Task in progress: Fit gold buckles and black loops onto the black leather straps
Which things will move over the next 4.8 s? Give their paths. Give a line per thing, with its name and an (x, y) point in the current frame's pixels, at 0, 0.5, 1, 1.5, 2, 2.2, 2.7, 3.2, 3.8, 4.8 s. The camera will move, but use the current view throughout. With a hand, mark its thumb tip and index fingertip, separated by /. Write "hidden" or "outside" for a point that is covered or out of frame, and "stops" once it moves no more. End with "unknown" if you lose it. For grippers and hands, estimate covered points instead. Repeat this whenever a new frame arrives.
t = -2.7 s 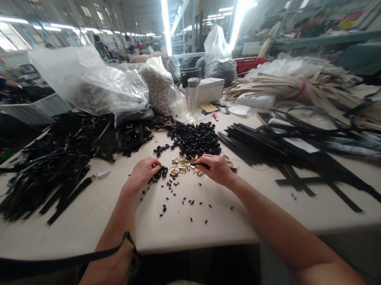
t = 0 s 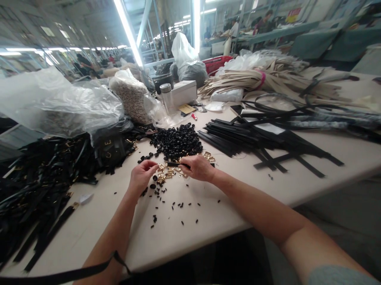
left hand: (162, 166)/(159, 167) (166, 167)/(166, 168) (169, 170)/(167, 162) (171, 173)/(168, 161) (172, 164)/(167, 165) (175, 166)/(169, 165) (175, 169)/(173, 165) (169, 164)/(166, 162) (173, 165)/(172, 162) (174, 166)/(171, 165)
right hand: (180, 166)/(184, 169) (181, 164)/(184, 167) (182, 163)/(180, 163) (181, 165)/(179, 166) (173, 167)/(177, 166) (175, 166)/(178, 167) (177, 170)/(178, 169) (179, 162)/(181, 167) (177, 167)/(178, 172) (175, 170)/(182, 176)

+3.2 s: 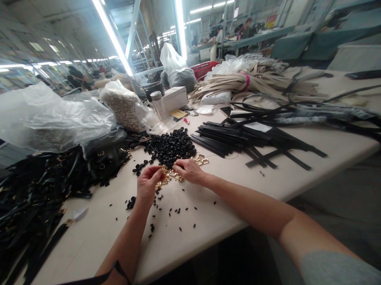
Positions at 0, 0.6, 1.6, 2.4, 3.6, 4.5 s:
black leather strap: (182, 169) (178, 170) (177, 173) (170, 173) (171, 175) (169, 162)
left hand: (163, 170)/(160, 168) (167, 171)/(166, 168) (168, 172)/(165, 171) (165, 172)/(163, 172) (169, 176)/(168, 173) (169, 174)/(170, 173)
right hand: (173, 167)/(175, 172) (171, 173)/(173, 178) (170, 176)/(177, 181) (173, 175)/(177, 179) (171, 174)/(178, 177) (167, 174)/(166, 173)

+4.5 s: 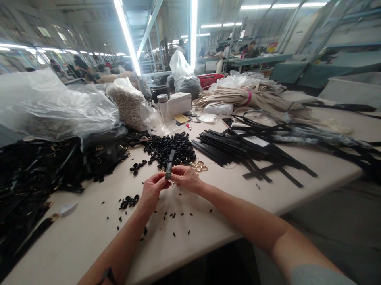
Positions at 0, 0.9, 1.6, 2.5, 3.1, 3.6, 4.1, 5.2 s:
black leather strap: (170, 165) (174, 165) (164, 161) (160, 164) (162, 168) (160, 167) (160, 166) (156, 169)
black loop: hidden (136, 168) (165, 172) (163, 175) (168, 177) stops
left hand: (169, 177)/(169, 176) (136, 173)/(136, 172) (164, 173)/(165, 174) (163, 174)/(160, 173) (165, 177)/(165, 176) (167, 180)/(165, 176) (170, 180)/(168, 177) (167, 174)/(168, 175)
right hand: (167, 177)/(165, 175) (173, 167)/(176, 171) (167, 177)/(171, 178) (167, 179)/(172, 181) (171, 181)/(173, 183) (169, 180)/(171, 182) (167, 178)/(168, 180) (167, 180)/(170, 184)

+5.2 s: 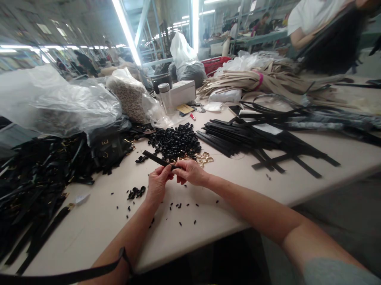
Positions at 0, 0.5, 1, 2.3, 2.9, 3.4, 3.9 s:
black leather strap: (160, 161) (120, 162) hidden hidden hidden hidden hidden
black leather strap: hidden hidden hidden (177, 152) (176, 170) stops
black loop: (171, 166) (128, 161) hidden hidden hidden hidden hidden
left hand: (171, 166)/(173, 167) (120, 159)/(123, 163) (23, 181)/(28, 183) unknown
right hand: (172, 171)/(174, 175) (177, 161)/(177, 163) (185, 153)/(185, 156) (191, 149)/(190, 147) (172, 175)/(172, 170) (171, 175)/(173, 174) (174, 173)/(176, 174)

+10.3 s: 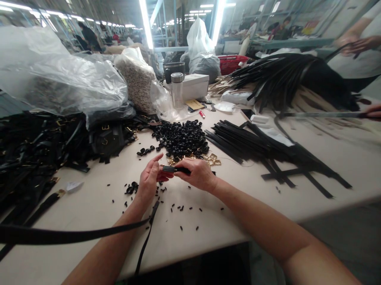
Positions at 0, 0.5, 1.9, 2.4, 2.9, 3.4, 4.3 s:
black leather strap: (178, 169) (181, 169) (189, 167) (188, 167) (186, 167) (185, 169) (192, 173)
gold buckle: hidden hidden hidden hidden (165, 164) (172, 167) (175, 167)
left hand: (158, 163)/(162, 156) (171, 170)/(171, 171) (139, 191)/(141, 188) (158, 159)/(158, 161) (168, 164)/(170, 165) (169, 168)/(167, 168) (179, 175)/(177, 173)

